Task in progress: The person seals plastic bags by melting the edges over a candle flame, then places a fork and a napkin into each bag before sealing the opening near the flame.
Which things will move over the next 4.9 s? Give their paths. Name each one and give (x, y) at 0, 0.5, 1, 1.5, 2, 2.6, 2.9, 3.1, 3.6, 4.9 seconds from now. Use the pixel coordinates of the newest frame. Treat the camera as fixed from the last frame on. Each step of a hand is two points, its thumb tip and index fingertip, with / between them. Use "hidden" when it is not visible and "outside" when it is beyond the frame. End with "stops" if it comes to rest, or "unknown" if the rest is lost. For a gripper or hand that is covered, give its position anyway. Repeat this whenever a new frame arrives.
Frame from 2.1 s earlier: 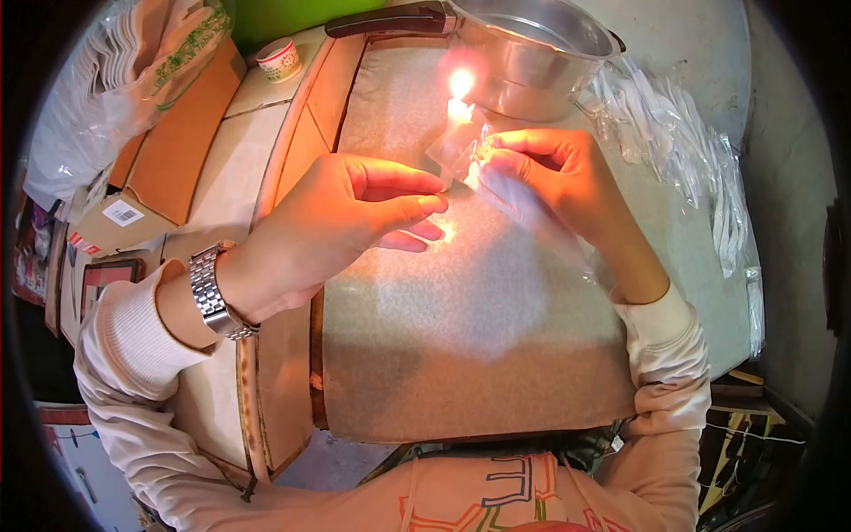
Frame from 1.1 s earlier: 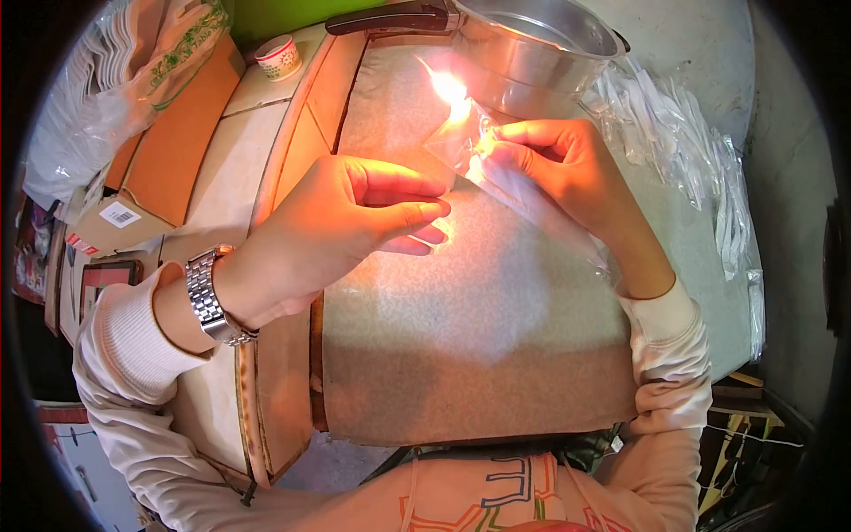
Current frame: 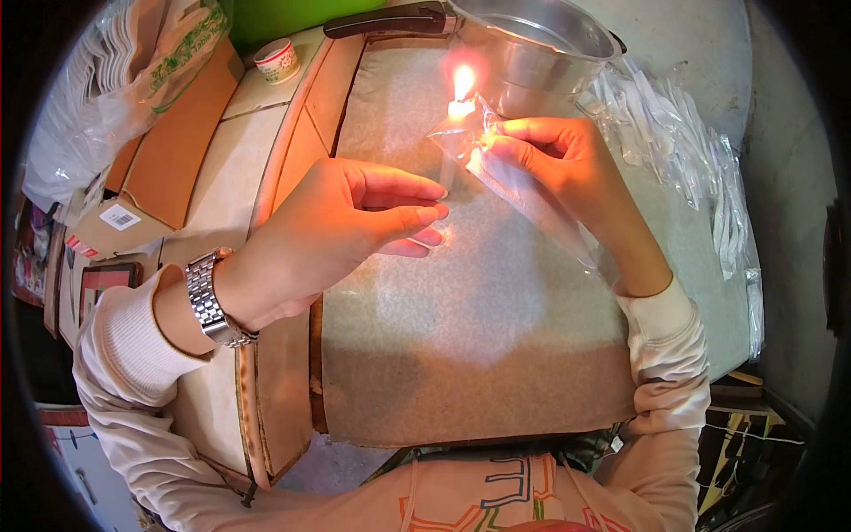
clear plastic bag with fork and napkin: (521, 189) (526, 183) (536, 184) (542, 182) (553, 182) (548, 192) (537, 218) (551, 246) (622, 255) (553, 187)
right hand: (498, 146)/(485, 146) (509, 137)/(497, 145) (515, 141)/(500, 146) (520, 135)/(504, 136) (534, 133)/(522, 136) (523, 149)/(511, 152) (518, 181)/(501, 182) (537, 201)/(523, 210) (622, 231)/(602, 232) (535, 133)/(519, 135)

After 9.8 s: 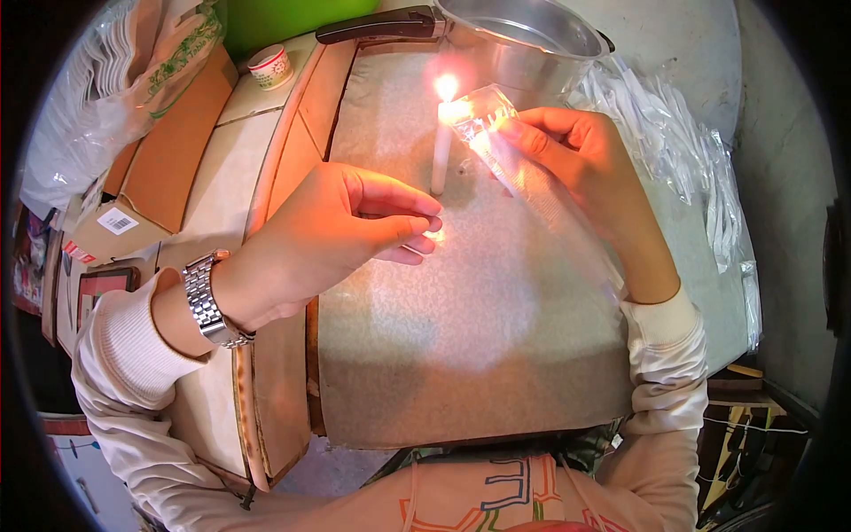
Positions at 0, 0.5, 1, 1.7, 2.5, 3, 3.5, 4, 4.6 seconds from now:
clear plastic bag with fork and napkin: (535, 185) (523, 203) (518, 207) (517, 214) (520, 195) (518, 189) stops
right hand: (515, 129)/(498, 137) (500, 148)/(488, 155) (495, 154)/(480, 161) (493, 172)/(478, 174) (500, 147)/(485, 157) (494, 140)/(480, 151) (497, 139)/(483, 147) (502, 133)/(486, 140) (498, 137)/(484, 147)

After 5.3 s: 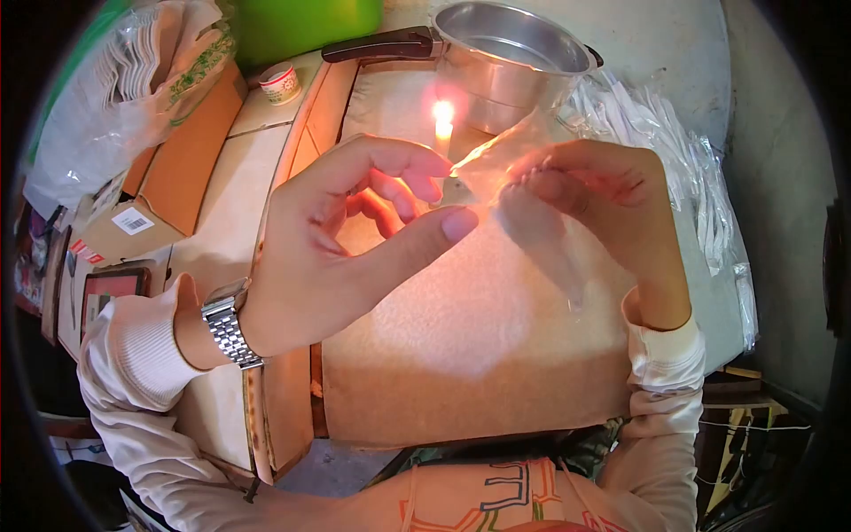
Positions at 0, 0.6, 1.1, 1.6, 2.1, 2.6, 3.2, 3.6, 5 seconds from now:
clear plastic bag with fork and napkin: (529, 213) (522, 245) (521, 262) (526, 301) (512, 295) (499, 278) (485, 291) (480, 292) (524, 190)
left hand: (447, 225)/(443, 178) (434, 220)/(438, 192) (435, 216)/(449, 173) (452, 256)/(474, 231) (450, 252)/(462, 244) (452, 249)/(456, 242) (454, 255)/(459, 237) (453, 249)/(451, 236) (441, 264)/(434, 263)
right hand: (538, 181)/(525, 172) (524, 217)/(510, 203) (524, 233)/(503, 227) (524, 281)/(478, 305) (516, 234)/(439, 293) (500, 273)/(483, 269) (499, 299)/(486, 292) (503, 295)/(485, 290) (527, 154)/(505, 175)

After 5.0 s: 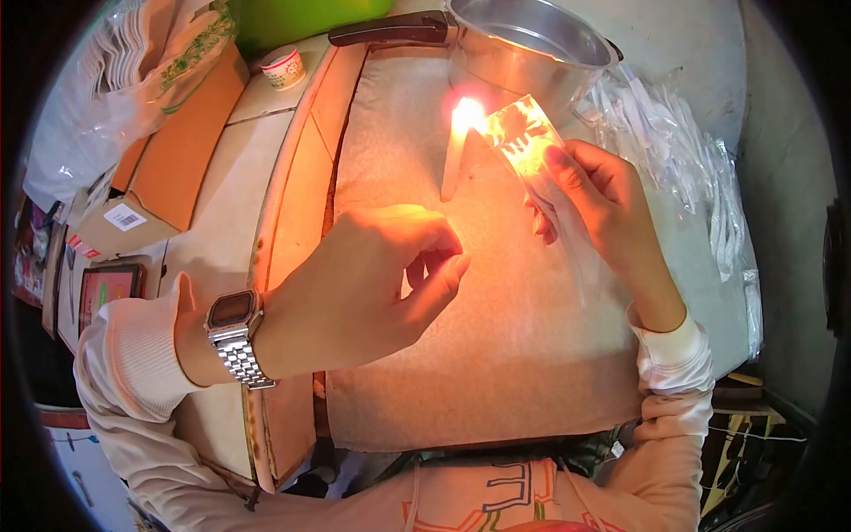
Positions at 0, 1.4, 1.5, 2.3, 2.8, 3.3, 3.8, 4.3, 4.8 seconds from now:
clear plastic bag with fork and napkin: (548, 190) (560, 240) (561, 238) (567, 224) (562, 210) (547, 189) (542, 186) (532, 185) (534, 181)
left hand: (457, 269)/(450, 266) (447, 246)/(446, 220) (442, 236)/(436, 184) (390, 83)/outside (320, 89)/(333, 24) (301, 64)/(327, 24) (253, 51)/outside (274, 85)/(333, 25) (315, 120)/(325, 41)
right hand: (554, 151)/(527, 172) (565, 223)/(553, 243) (571, 219)/(554, 240) (581, 187)/(555, 207) (570, 165)/(540, 190) (549, 143)/(533, 176) (544, 144)/(524, 174) (537, 144)/(519, 165) (539, 141)/(521, 158)

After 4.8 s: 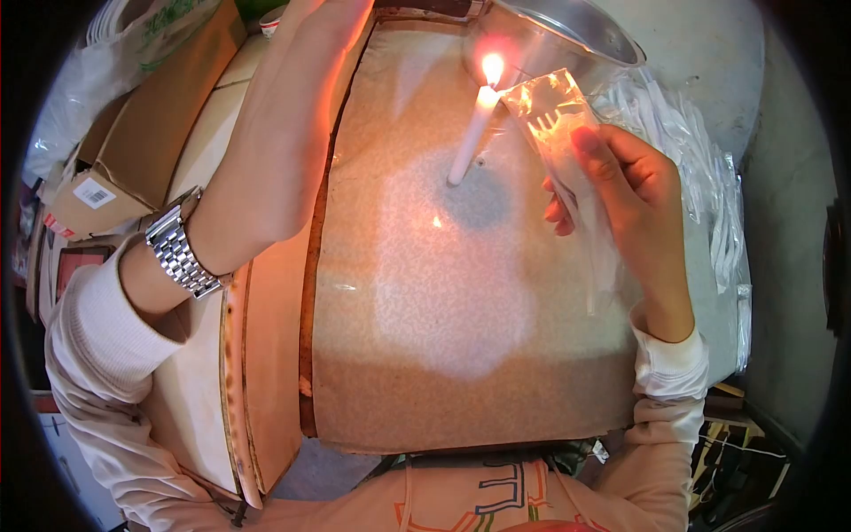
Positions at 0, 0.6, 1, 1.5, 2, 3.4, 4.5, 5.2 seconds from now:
clear plastic bag with fork and napkin: (569, 177) (564, 179) (558, 186) (560, 182) (566, 174) (555, 180) (547, 182) (532, 193)
left hand: (322, 78)/outside (320, 64)/outside (328, 70)/outside (332, 78)/outside (324, 72)/outside (339, 8)/outside outside (272, 16)/(328, 11)
right hand: (584, 134)/(554, 149) (579, 135)/(549, 155) (573, 142)/(541, 168) (573, 141)/(541, 162) (584, 131)/(553, 154) (572, 132)/(542, 159) (566, 134)/(534, 162) (549, 153)/(515, 184)

